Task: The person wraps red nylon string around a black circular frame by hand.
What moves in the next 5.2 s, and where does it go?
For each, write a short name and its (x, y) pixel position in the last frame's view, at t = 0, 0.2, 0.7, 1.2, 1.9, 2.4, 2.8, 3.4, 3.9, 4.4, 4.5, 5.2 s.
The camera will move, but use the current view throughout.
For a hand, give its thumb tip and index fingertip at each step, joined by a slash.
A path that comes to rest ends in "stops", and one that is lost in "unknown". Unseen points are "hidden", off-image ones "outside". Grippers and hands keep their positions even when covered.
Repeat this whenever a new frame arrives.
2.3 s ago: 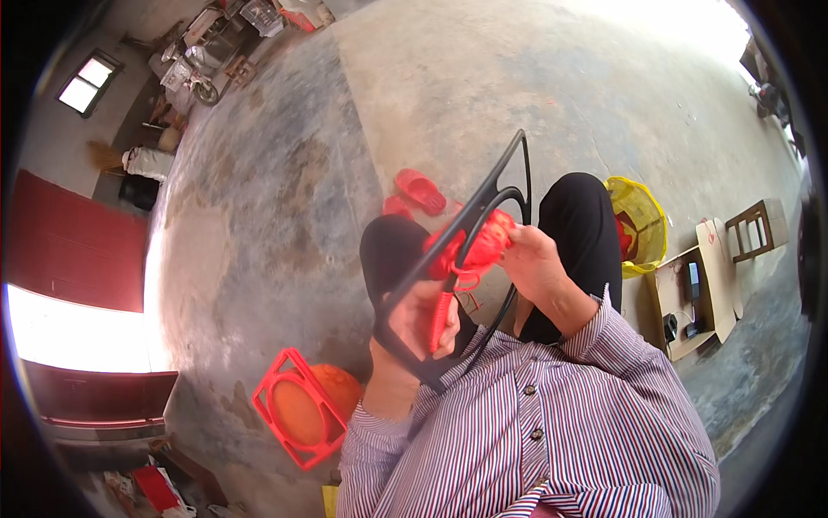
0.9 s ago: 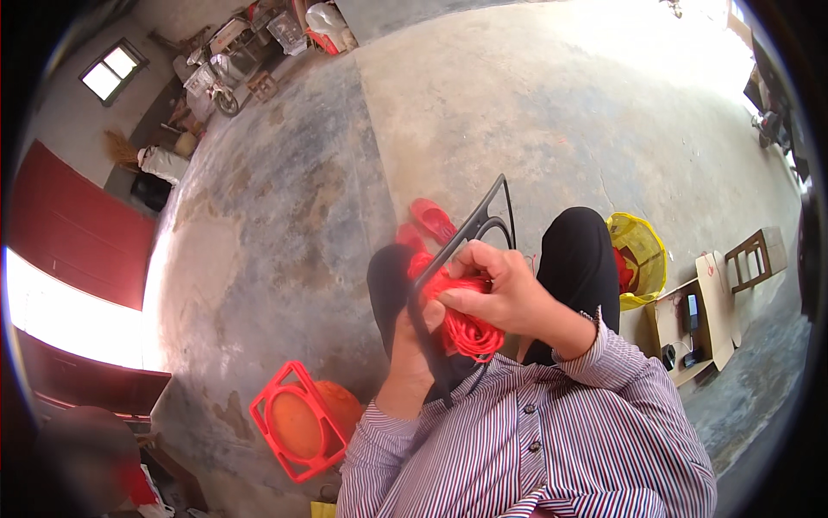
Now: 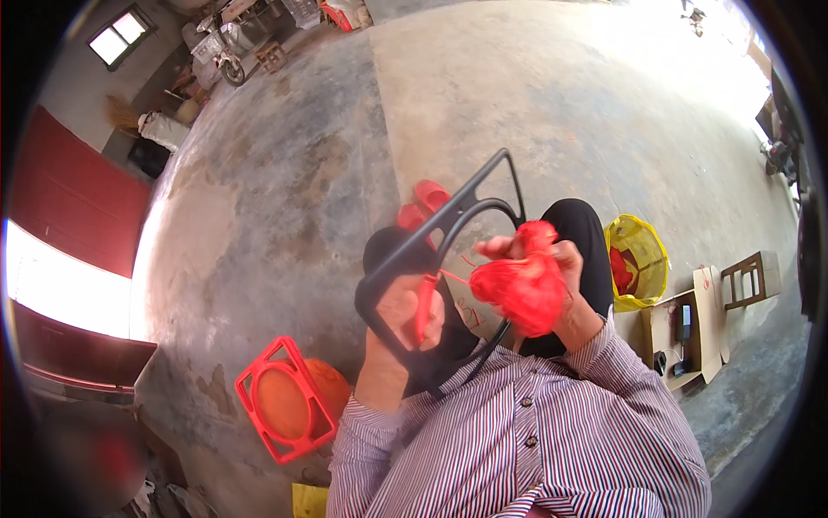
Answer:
black plastic frame with circular ring: (450, 272) (440, 274) (437, 272) (482, 266) (451, 273) (471, 270) (512, 277) (461, 271) (436, 273) (490, 275) (521, 287) (447, 271)
bundle of red nylon string: (524, 281) (578, 268) (516, 257) (461, 318) (561, 291) (469, 305) (486, 324) (574, 281) (524, 264) (468, 328) (493, 339) (591, 290)
left hand: (403, 291)/(434, 276) (404, 298)/(411, 269) (409, 294)/(413, 272) (420, 292)/(444, 270) (420, 302)/(420, 267) (418, 295)/(436, 264) (438, 301)/(468, 275) (433, 301)/(433, 261) (396, 291)/(415, 271) (427, 297)/(455, 270) (452, 300)/(476, 276) (406, 300)/(405, 263)
right hand: (545, 242)/(507, 233) (599, 224)/(570, 244) (530, 249)/(508, 224) (492, 263)/(473, 263) (600, 254)/(549, 258) (468, 307)/(458, 271) (502, 279)/(463, 282) (602, 240)/(576, 256) (537, 262)/(512, 227) (494, 272)/(467, 263) (505, 284)/(464, 281) (624, 238)/(581, 266)

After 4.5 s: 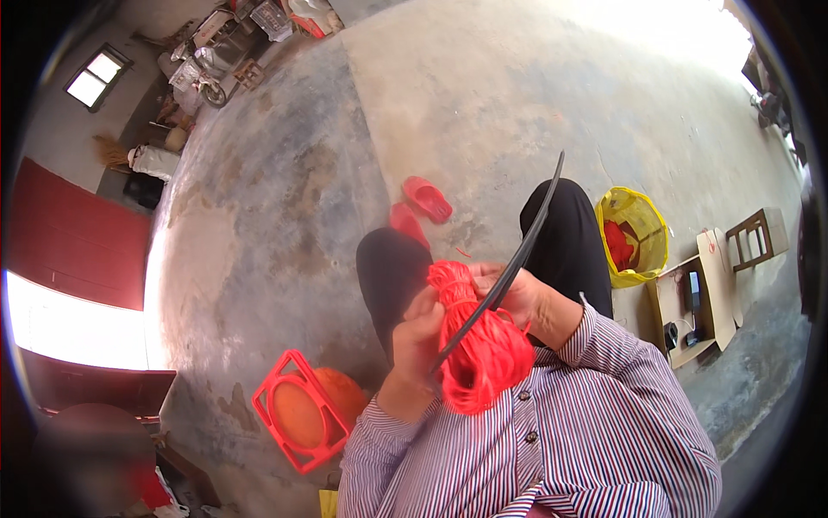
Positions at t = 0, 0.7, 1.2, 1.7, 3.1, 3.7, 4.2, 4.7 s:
black plastic frame with circular ring: (501, 282) (424, 274) (456, 267) (479, 273) (466, 283) (441, 270) (425, 277) (425, 278)
bundle of red nylon string: (476, 338) (573, 279) (452, 298) (448, 258) (472, 292) (535, 257) (532, 245) (529, 248)
left hand: (430, 304)/(454, 276) (386, 308)/(383, 271) (426, 293)/(430, 257) (394, 298)/(463, 295) (435, 283)/(451, 264) (410, 299)/(425, 267) (394, 289)/(398, 257) (387, 285)/(405, 266)
right hand: (482, 282)/(442, 283) (604, 219)/(558, 255) (447, 290)/(446, 259) (483, 231)/(454, 236) (503, 250)/(474, 249) (559, 227)/(523, 229) (583, 212)/(540, 203) (544, 233)/(518, 208)

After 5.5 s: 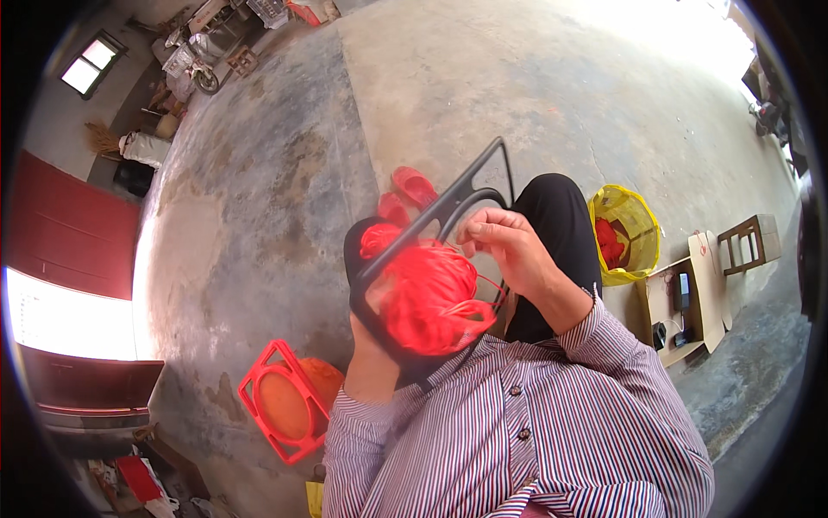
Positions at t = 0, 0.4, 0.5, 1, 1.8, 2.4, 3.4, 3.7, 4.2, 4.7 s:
black plastic frame with circular ring: (437, 265) (465, 269) (445, 265) (385, 274) (390, 282) (385, 287) (399, 281) (394, 275) (413, 270) (458, 270)
bundle of red nylon string: (420, 290) (441, 220) (469, 265) (681, 227) (663, 248) (651, 258) (658, 251) (652, 253) (515, 288) (450, 322)
left hand: (394, 279)/(409, 247) (364, 282)/(439, 276) (337, 275)/(430, 271) (340, 292)/(350, 267) (329, 278)/(357, 316) (338, 270)/(366, 286) (346, 281)/(382, 292) (344, 277)/(374, 276) (356, 282)/(400, 280) (434, 306)/(437, 278)
right hand: (464, 240)/(453, 244) (485, 214)/(458, 215) (489, 238)/(470, 238) (689, 185)/(677, 206) (672, 208)/(653, 228) (662, 221)/(640, 239) (665, 215)/(649, 233) (662, 217)/(644, 235) (531, 295)/(499, 258) (486, 262)/(450, 255)

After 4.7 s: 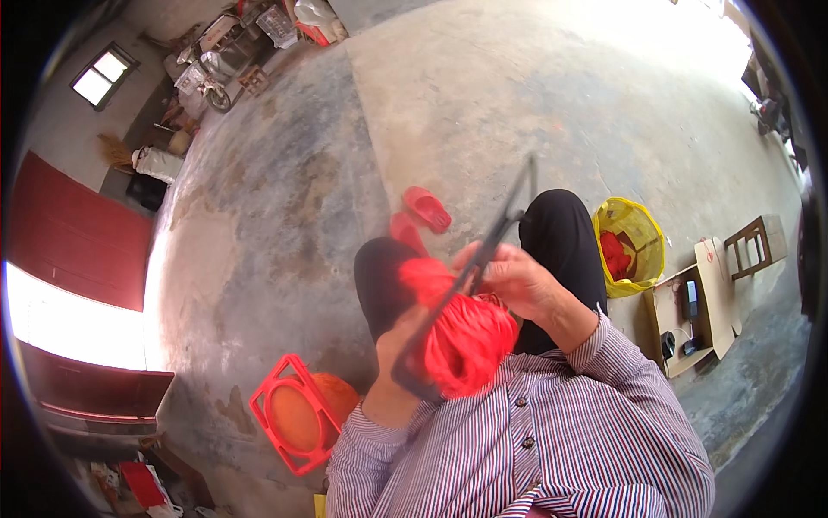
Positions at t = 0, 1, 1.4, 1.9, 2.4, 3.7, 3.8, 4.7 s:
black plastic frame with circular ring: (466, 282) (406, 285) (408, 288) (396, 294) (444, 275) (462, 273) (477, 281) (425, 280)
bundle of red nylon string: (458, 332) (665, 261) (675, 247) (674, 247) (478, 312) (448, 314) (454, 326) (676, 232)
left hand: (443, 316)/(446, 290) (370, 307)/(388, 286) (371, 310)/(374, 274) (356, 307)/(358, 279) (408, 303)/(416, 273) (430, 304)/(435, 268) (417, 293)/(451, 275) (326, 283)/(400, 276)
right hand: (491, 274)/(458, 269) (671, 203)/(664, 225) (685, 207)/(679, 215) (685, 221)/(683, 229) (457, 300)/(447, 301) (492, 251)/(472, 250) (487, 274)/(458, 266) (681, 208)/(675, 209)

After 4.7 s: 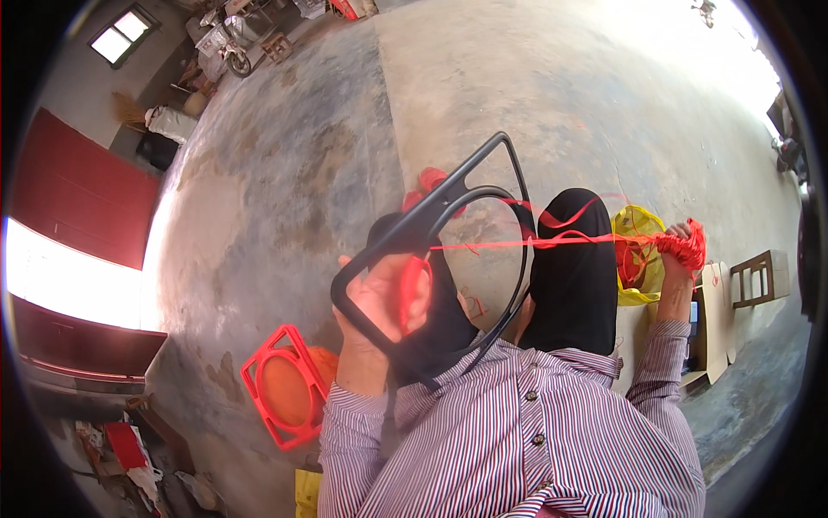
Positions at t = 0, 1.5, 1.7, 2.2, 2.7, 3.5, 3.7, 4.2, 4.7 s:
black plastic frame with circular ring: (442, 263) (465, 258) (462, 260) (470, 257) (415, 267) (415, 268) (453, 261) (483, 260) (463, 258)
bundle of red nylon string: (687, 246) (466, 301) (452, 292) (485, 254) (700, 260) (683, 273) (565, 269) (468, 289) (524, 266)
left hand: (339, 257)/(417, 257) (383, 271)/(418, 240) (434, 287)/(442, 258) (358, 270)/(441, 270) (325, 275)/(377, 262) (379, 268)/(382, 250) (387, 274)/(429, 259) (443, 275)/(463, 242) (352, 262)/(443, 254)
right hand: (695, 224)/(688, 223) (464, 286)/(466, 259) (478, 262)/(473, 248) (503, 251)/(493, 234) (714, 223)/(704, 232) (694, 256)/(688, 263) (583, 274)/(567, 244) (510, 251)/(490, 244) (546, 251)/(526, 242)

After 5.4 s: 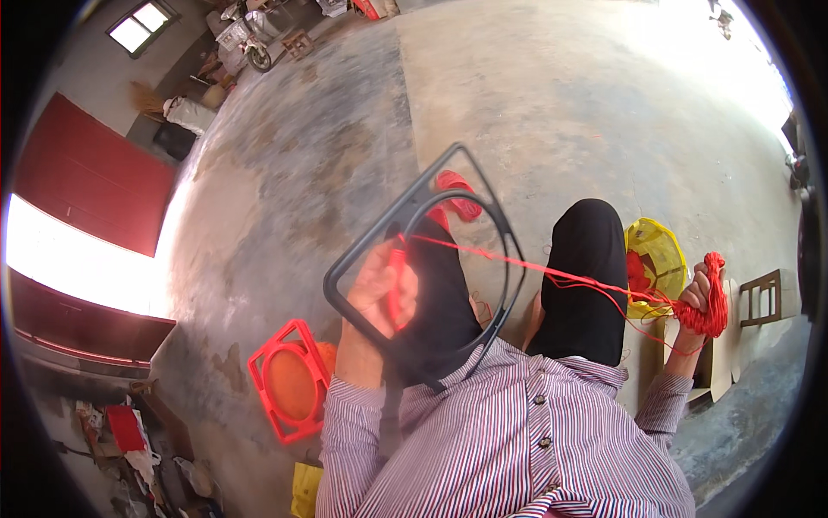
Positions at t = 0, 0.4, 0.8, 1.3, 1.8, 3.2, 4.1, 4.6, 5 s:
black plastic frame with circular ring: (430, 269) (433, 273) (434, 273) (494, 267) (505, 269) (430, 272) (539, 291) (454, 261) (421, 272)
bundle of red nylon string: (709, 298) (702, 301) (687, 299) (489, 292) (484, 304) (703, 285) (509, 305) (661, 278) (707, 292)
left hand: (383, 269)/(398, 242) (391, 270)/(393, 241) (387, 270)/(395, 244) (422, 271)/(464, 243) (455, 283)/(481, 258) (383, 274)/(391, 247) (472, 272)/(491, 253) (357, 258)/(418, 251) (378, 278)/(385, 246)
right hand: (718, 267)/(709, 273) (712, 280)/(702, 278) (706, 279)/(693, 276) (504, 289)/(514, 256) (537, 255)/(514, 253) (709, 255)/(708, 264) (524, 256)/(487, 259) (696, 235)/(671, 257) (724, 256)/(707, 265)

